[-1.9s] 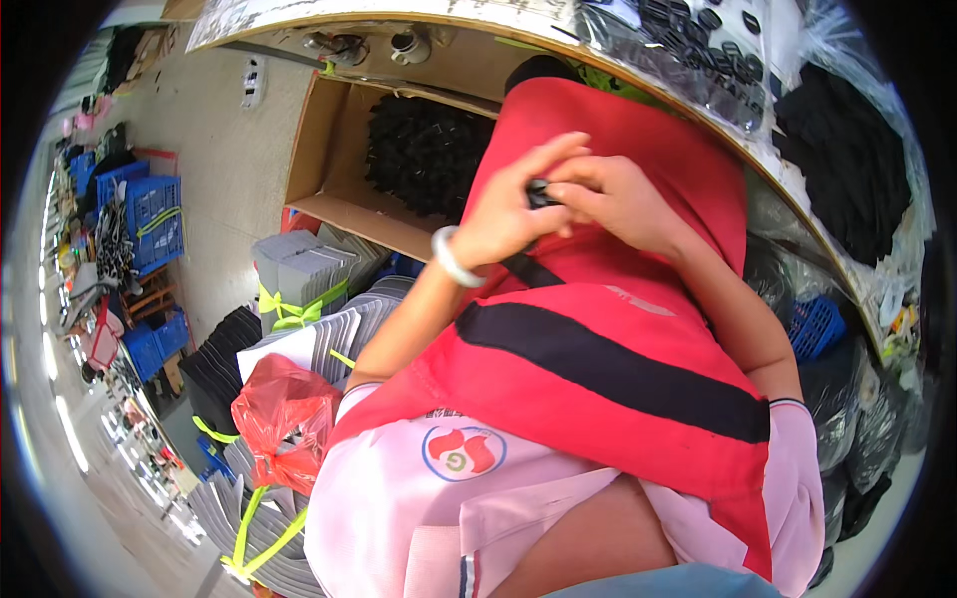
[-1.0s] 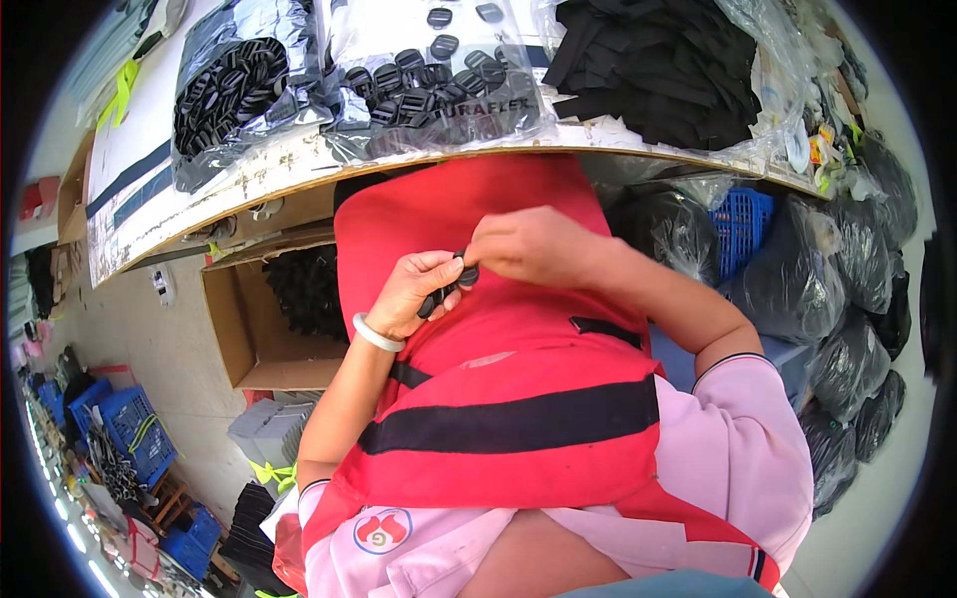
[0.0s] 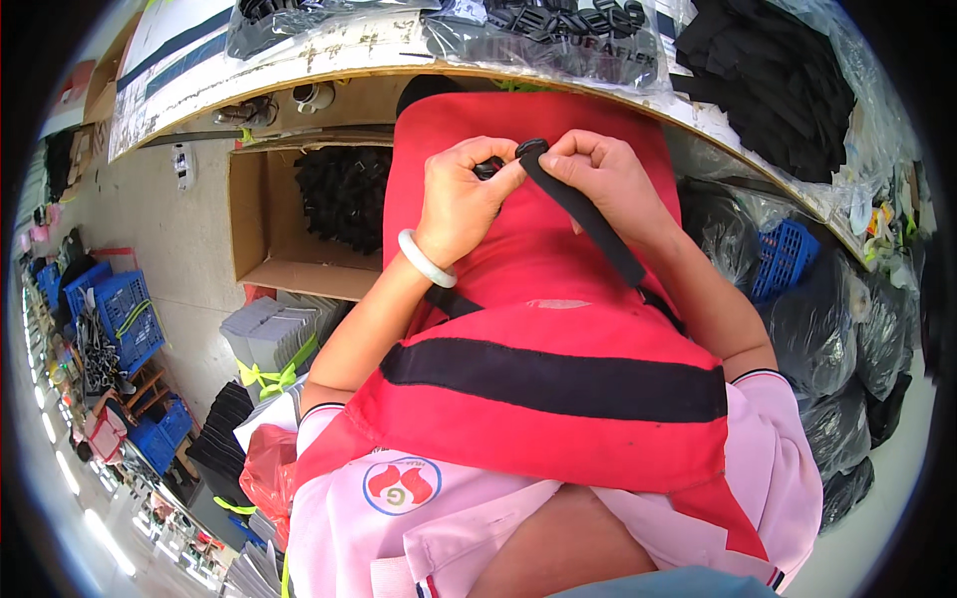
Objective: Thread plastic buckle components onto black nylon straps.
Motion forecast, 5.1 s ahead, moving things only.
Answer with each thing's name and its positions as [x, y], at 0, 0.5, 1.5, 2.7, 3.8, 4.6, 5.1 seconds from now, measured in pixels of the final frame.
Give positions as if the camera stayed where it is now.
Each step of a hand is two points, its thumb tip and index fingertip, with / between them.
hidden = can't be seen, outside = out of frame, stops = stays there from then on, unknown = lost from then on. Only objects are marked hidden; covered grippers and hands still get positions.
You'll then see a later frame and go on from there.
black plastic buckle: [531, 149] [526, 143] [533, 151] [539, 222] hidden hidden hidden
black nylon strap: [586, 214] [564, 192] [546, 182] [537, 180] hidden hidden hidden
black plastic buckle: hidden hidden hidden hidden hidden [490, 167] [512, 170]
handful of black buckles: [486, 169] [489, 178] [496, 198] hidden [448, 229] [474, 203] [484, 208]
left hand: [524, 164]/[520, 159] [518, 171]/[517, 154] [525, 160]/[527, 148] [516, 230]/[532, 215] [482, 229]/[467, 156] [480, 161]/[493, 173] [498, 167]/[508, 178]
right hand: [549, 167]/[548, 174] [549, 138]/[534, 141] [551, 168]/[562, 162] [552, 152]/[551, 153] [481, 195]/[479, 205] [693, 97]/[695, 83] [656, 124]/[665, 101]

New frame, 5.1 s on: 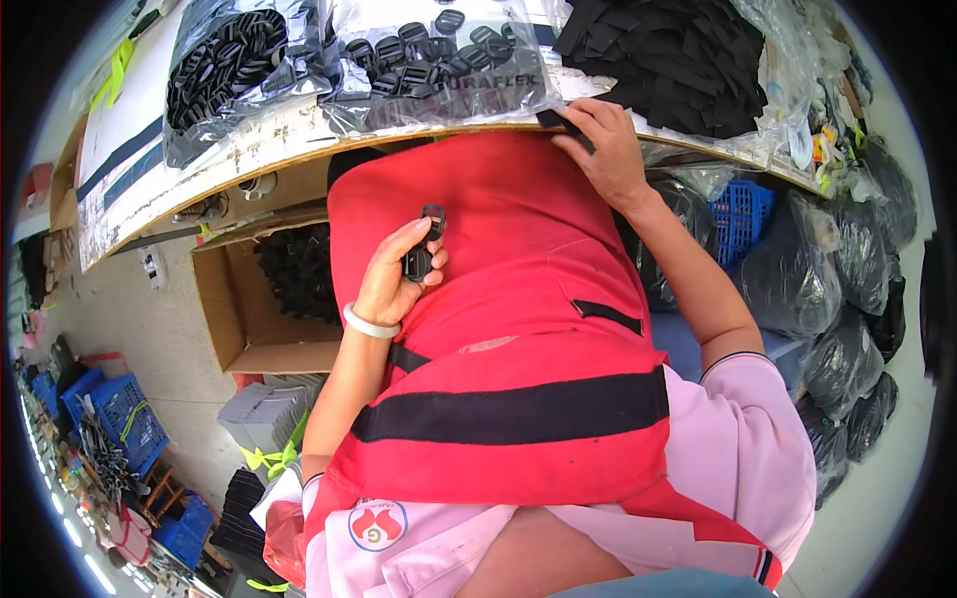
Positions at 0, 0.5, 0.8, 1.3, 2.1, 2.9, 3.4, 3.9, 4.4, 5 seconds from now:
black plastic buckle: [434, 221] [457, 211] [451, 207] [434, 183] [420, 190] [425, 199] [425, 206] [433, 265] [411, 283] hidden
black nylon strap: hidden [574, 18] [574, 64] [468, 202] [487, 237] [441, 227] [439, 224] [431, 248] [404, 253] hidden
black nylon strap: hidden hidden hidden [412, 170] [401, 186] [416, 227] [389, 195] [389, 236] [369, 256] [423, 212]
handful of black buckles: [417, 263] [438, 255] [432, 254] [430, 240] [412, 249] [410, 258] [404, 258] hidden hidden [361, 283]
left hand: [420, 222]/[432, 229] [447, 215]/[457, 221] [443, 211]/[459, 213] [435, 192]/[450, 190] [427, 210]/[430, 191] [411, 203]/[422, 201] [421, 220]/[420, 206] [420, 274]/[419, 262] [393, 292]/[393, 280] [347, 249]/[369, 230]
right hand: [562, 136]/[565, 110] [597, 31]/[593, 10] [572, 42]/[556, 35] [473, 173]/[458, 175] [445, 196]/[441, 217] [447, 206]/[440, 192] [441, 196]/[440, 189] [443, 212]/[443, 218] [415, 224]/[416, 214] [423, 176]/[423, 192]

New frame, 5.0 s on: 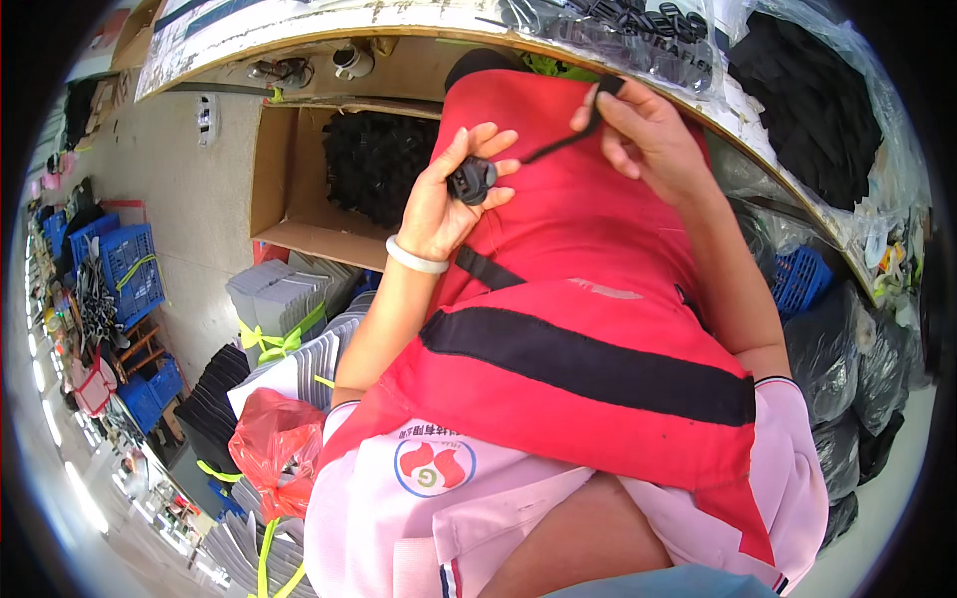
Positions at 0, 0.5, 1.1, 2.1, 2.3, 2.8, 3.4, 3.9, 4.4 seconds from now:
black nylon strap: [580, 132] [563, 185] [572, 178] [550, 107] [544, 136] [532, 155] [519, 139] hidden hidden
black plastic buckle: hidden [518, 180] [548, 127] [520, 97] [524, 99] [537, 136] [520, 163] hidden hidden
handful of black buckles: [471, 179] [511, 185] [501, 156] [497, 149] [493, 143] hidden hidden [472, 176] [519, 161]
left hand: [473, 137]/[500, 130] [555, 197]/[547, 135] [542, 146]/[545, 141] [513, 102]/[525, 102] [514, 106]/[522, 102] [524, 145]/[531, 129] [498, 173]/[509, 158] [460, 121]/[489, 118] [550, 163]/[554, 172]
right hand: [597, 99]/[587, 114] [550, 168]/[557, 176] [573, 139]/[570, 154] [562, 95]/[558, 93] [550, 117]/[560, 130] [554, 120]/[550, 131] [538, 116]/[539, 109] [494, 172]/[489, 167] [570, 145]/[567, 156]

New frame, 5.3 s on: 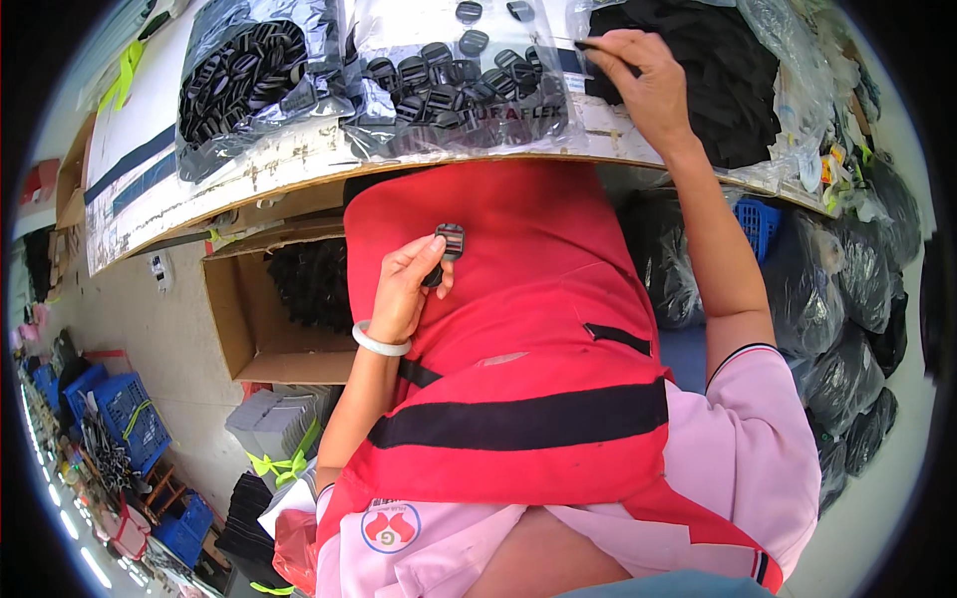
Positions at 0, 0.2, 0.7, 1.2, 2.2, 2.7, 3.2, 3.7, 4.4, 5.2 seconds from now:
black plastic buckle: [449, 241] [459, 239] [446, 221] [453, 222] [442, 220] [450, 258] [440, 276] [384, 309] hidden hidden
black nylon strap: hidden hidden [612, 144] [491, 261] [466, 244] [449, 269] [441, 279] [391, 282] hidden hidden
black plastic buckle: hidden hidden hidden hidden hidden hidden hidden hidden [401, 274] [425, 258]
left hand: [436, 240]/[454, 248] [444, 239]/[461, 249] [439, 227]/[455, 237] [451, 243]/[450, 228] [435, 231]/[437, 219] [436, 267]/[441, 255] [428, 283]/[435, 272] [360, 314]/[366, 302] [408, 267]/[408, 250] [434, 261]/[439, 237]
right hand: [593, 61]/[593, 49] [577, 97]/[579, 89] [644, 64]/[620, 54] [463, 219]/[471, 239] [463, 229]/[476, 237] [456, 238]/[458, 242] [443, 244]/[443, 235] [447, 240]/[444, 231] [609, 90]/[585, 74] [607, 67]/[610, 56]

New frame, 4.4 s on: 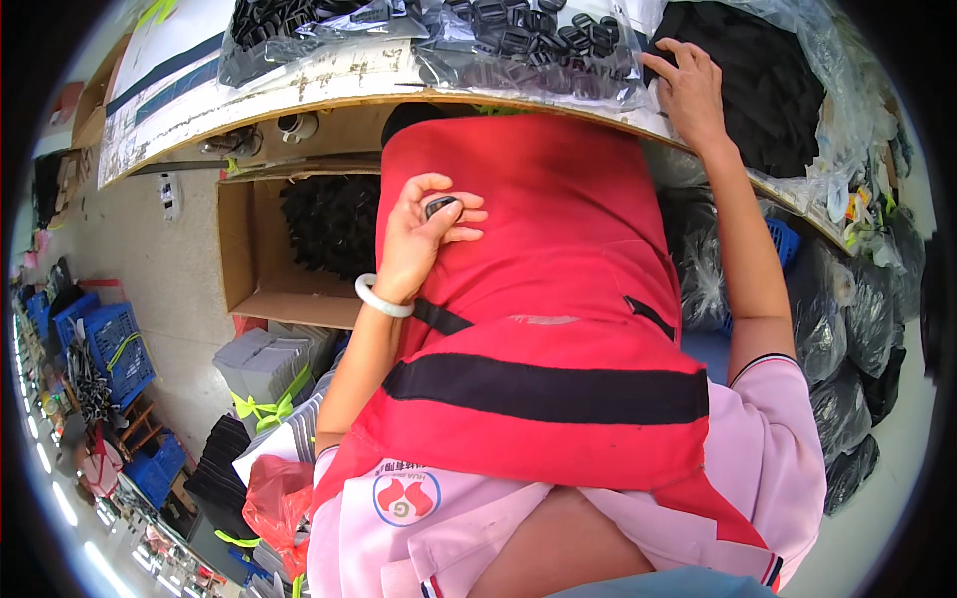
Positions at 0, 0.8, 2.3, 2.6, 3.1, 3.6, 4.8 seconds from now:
black plastic buckle: [440, 208] [468, 194] [500, 158] [499, 160] [495, 170] [495, 162] [491, 248]
black nylon strap: hidden [668, 59] [530, 211] [534, 225] [504, 175] [517, 195] [485, 212]
black nylon strap: hidden hidden [462, 189] [461, 183] [459, 202] [454, 185] [438, 218]
left hand: [449, 202]/[451, 185] [479, 199]/[487, 176] [496, 177]/[500, 166] [496, 179]/[496, 165] [480, 176]/[488, 172] [483, 174]/[485, 161] [464, 254]/[472, 237]
right hand: [670, 76]/[650, 56] [679, 51]/[683, 42] [517, 176]/[520, 192] [524, 165]/[520, 180] [511, 170]/[506, 166] [520, 183]/[530, 193] [492, 188]/[497, 181]

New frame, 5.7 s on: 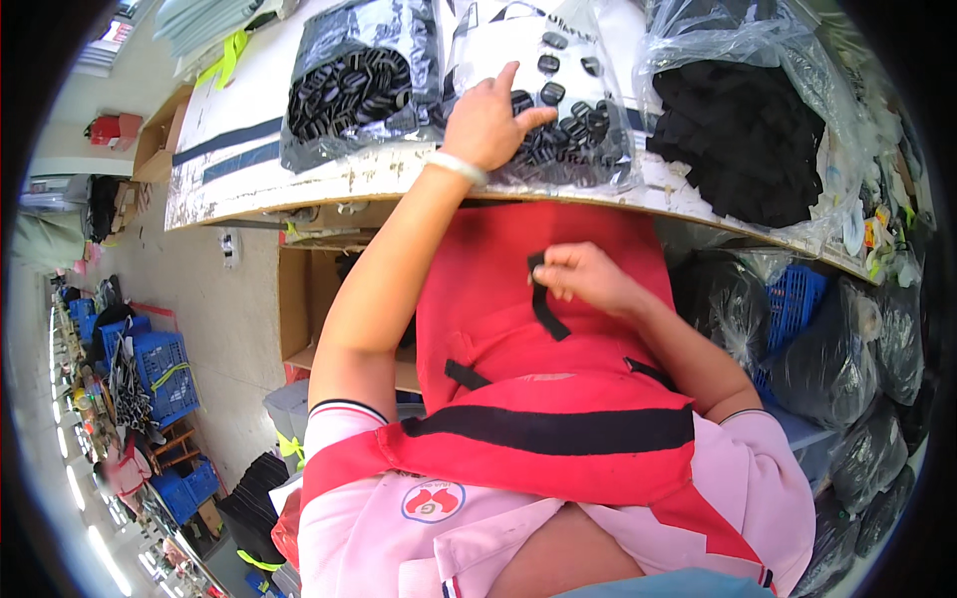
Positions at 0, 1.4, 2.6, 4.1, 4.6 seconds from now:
black nylon strap: [541, 299] [552, 253] [556, 278] [542, 279] [533, 287]
black plastic buckle: hidden [533, 233] [536, 246] [522, 251] [523, 261]
handful of black buckles: [519, 105] [523, 285] [505, 267] [502, 289] [492, 288]
left hand: [550, 120]/[525, 84] [527, 246]/[539, 239] [531, 262]/[529, 250] [512, 257]/[514, 251] [516, 273]/[516, 257]
right hand: [542, 271]/[544, 283] [550, 236]/[544, 244] [545, 242]/[546, 251] [545, 266]/[549, 275] [533, 267]/[542, 280]

